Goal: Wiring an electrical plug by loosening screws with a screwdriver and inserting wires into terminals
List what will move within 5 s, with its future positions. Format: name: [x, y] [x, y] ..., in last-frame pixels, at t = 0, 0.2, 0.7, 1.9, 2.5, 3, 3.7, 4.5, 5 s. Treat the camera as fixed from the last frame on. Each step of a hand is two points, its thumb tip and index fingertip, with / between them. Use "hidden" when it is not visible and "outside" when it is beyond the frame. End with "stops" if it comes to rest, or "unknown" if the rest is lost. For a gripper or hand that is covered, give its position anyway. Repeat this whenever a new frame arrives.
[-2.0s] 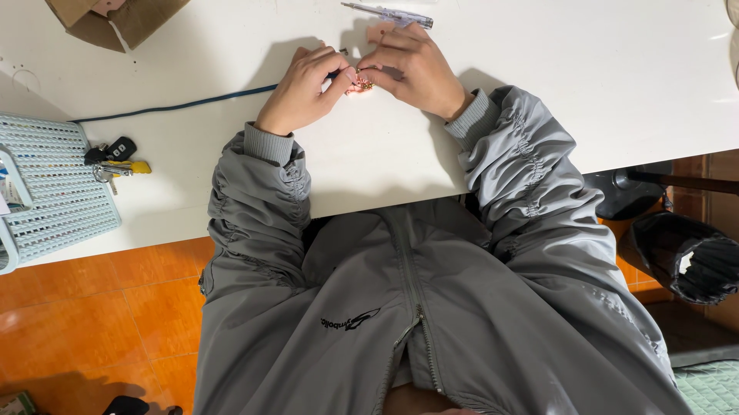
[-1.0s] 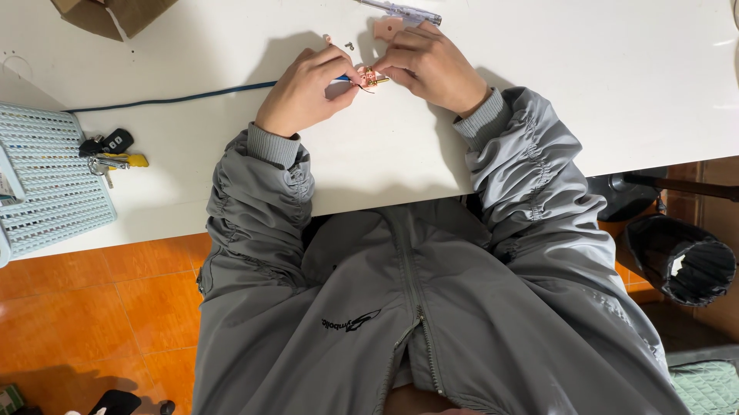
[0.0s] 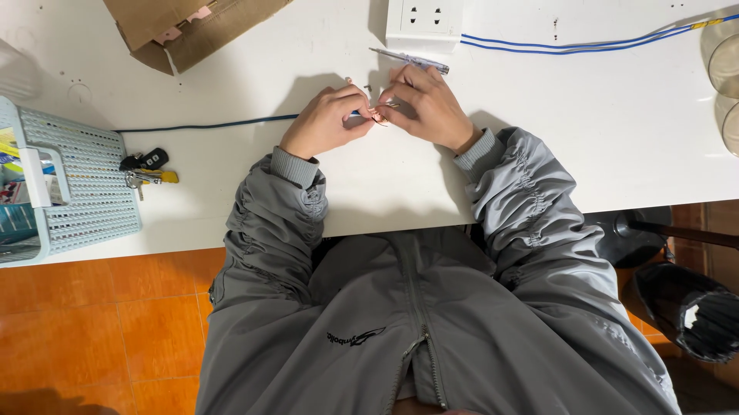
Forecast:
left hand: [374, 121]/[362, 120] [374, 120]/[362, 120] [374, 121]/[363, 121] [376, 120]/[370, 113] [375, 119]/[368, 109] [375, 119]/[370, 108] [379, 118]/[374, 115] [381, 108]/[381, 116] [376, 117]/[375, 110]
right hand: [380, 111]/[384, 101] [380, 112]/[386, 102] [380, 113]/[382, 101] [380, 109]/[380, 100] [377, 107]/[387, 99] [392, 98]/[394, 95] [390, 120]/[395, 112] [387, 114]/[384, 110] [390, 109]/[392, 103]

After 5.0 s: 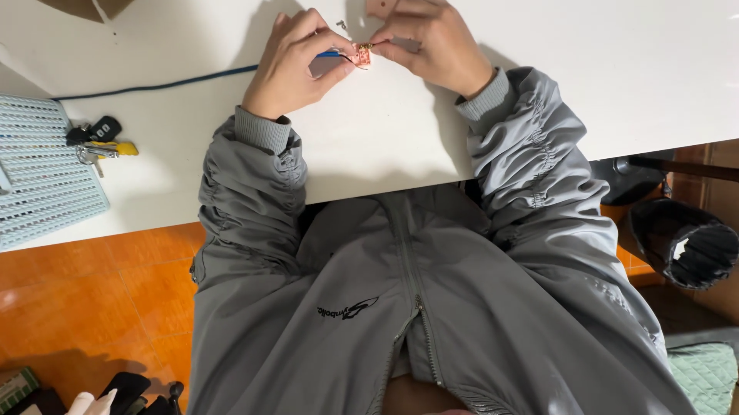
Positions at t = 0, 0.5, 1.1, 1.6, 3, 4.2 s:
right hand: [371, 52]/[372, 44] [374, 59]/[373, 52] [372, 60]/[372, 53] [365, 59]/[364, 56] [358, 67]/[356, 56] [359, 68]/[362, 60]

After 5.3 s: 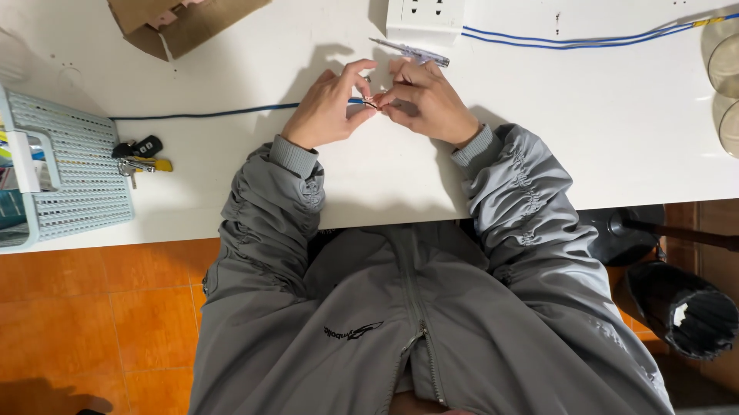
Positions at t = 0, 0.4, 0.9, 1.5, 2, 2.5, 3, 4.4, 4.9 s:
clear-handled tester screwdriver: [412, 52] [412, 52] [412, 51] [418, 63] [406, 68] [405, 70] [397, 78] [383, 81] [392, 75]
left hand: [373, 113]/[373, 67] [348, 79]/[340, 52] [382, 104]/[382, 84] [391, 112]/[380, 98] [389, 112]/[375, 99] stops
right hand: [383, 112]/[379, 102] [392, 85]/[399, 66] [422, 60]/[427, 53] [418, 63]/[417, 57] [404, 71]/[412, 64] [397, 78]/[408, 57] [392, 84]/[391, 57] [393, 83]/[385, 62] [398, 76]/[397, 58]

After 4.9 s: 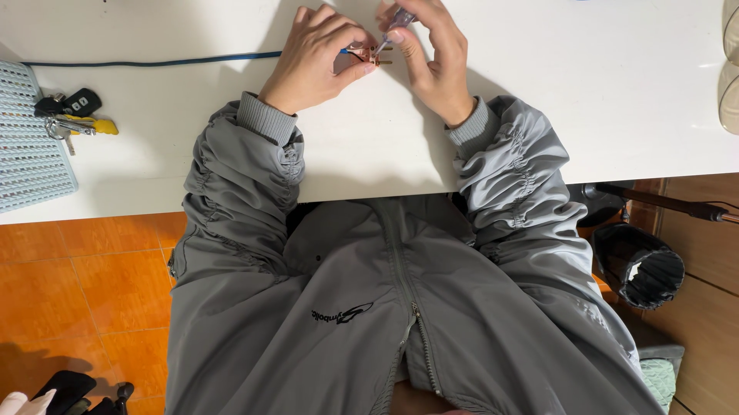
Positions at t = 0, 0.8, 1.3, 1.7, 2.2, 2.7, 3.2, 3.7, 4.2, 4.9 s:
clear-handled tester screwdriver: [391, 30] [398, 26] [398, 26] [406, 24] [405, 22] [397, 28] [384, 44] [393, 30] [393, 27] [390, 32]
blue electrical cable: [184, 61] [187, 61] [190, 60] [198, 58] [207, 57] [198, 59] [191, 60] stops
right hand: [395, 28]/[394, 4] [407, 17]/[413, 8] [401, 22]/[404, 9] [407, 13]/[416, 14] [398, 20]/[403, 18] [400, 25]/[397, 23] [382, 30]/[387, 11] [381, 32]/[389, 25] [394, 22]/[393, 25] [391, 35]/[385, 12]

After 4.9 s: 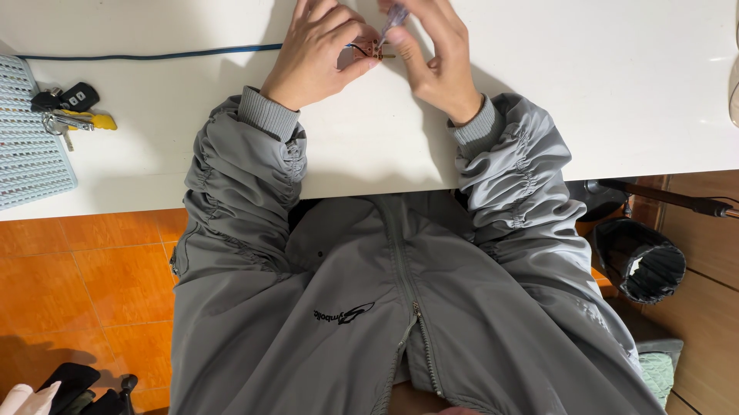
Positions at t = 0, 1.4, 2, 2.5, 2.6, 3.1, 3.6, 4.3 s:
pink plug body with brass pins: [373, 50] [373, 51] [375, 50] [374, 48] [374, 50] [373, 45] [367, 48] outside
clear-handled tester screwdriver: [391, 24] [392, 24] [392, 27] [391, 25] [393, 24] [452, 13] [425, 31] [419, 18]
pink plug cover: hidden hidden hidden hidden hidden [392, 4] [367, 43] outside
blue electrical cable: [182, 54] [186, 54] [182, 55] [181, 55] [180, 55] [184, 54] [179, 52] [165, 42]
left hand: [379, 58]/[367, 41] [377, 58]/[356, 49] [377, 58]/[360, 47] [378, 59]/[362, 47] [378, 60]/[366, 46] [365, 50]/[349, 40] [357, 56]/[351, 31] outside
right hand: [393, 27]/[387, 3] [396, 27]/[390, 5] [398, 28]/outside [390, 22]/[388, 16] [397, 17]/[396, 8] [402, 15]/[410, 4] [373, 55]/[378, 29] [378, 21]/[373, 13]

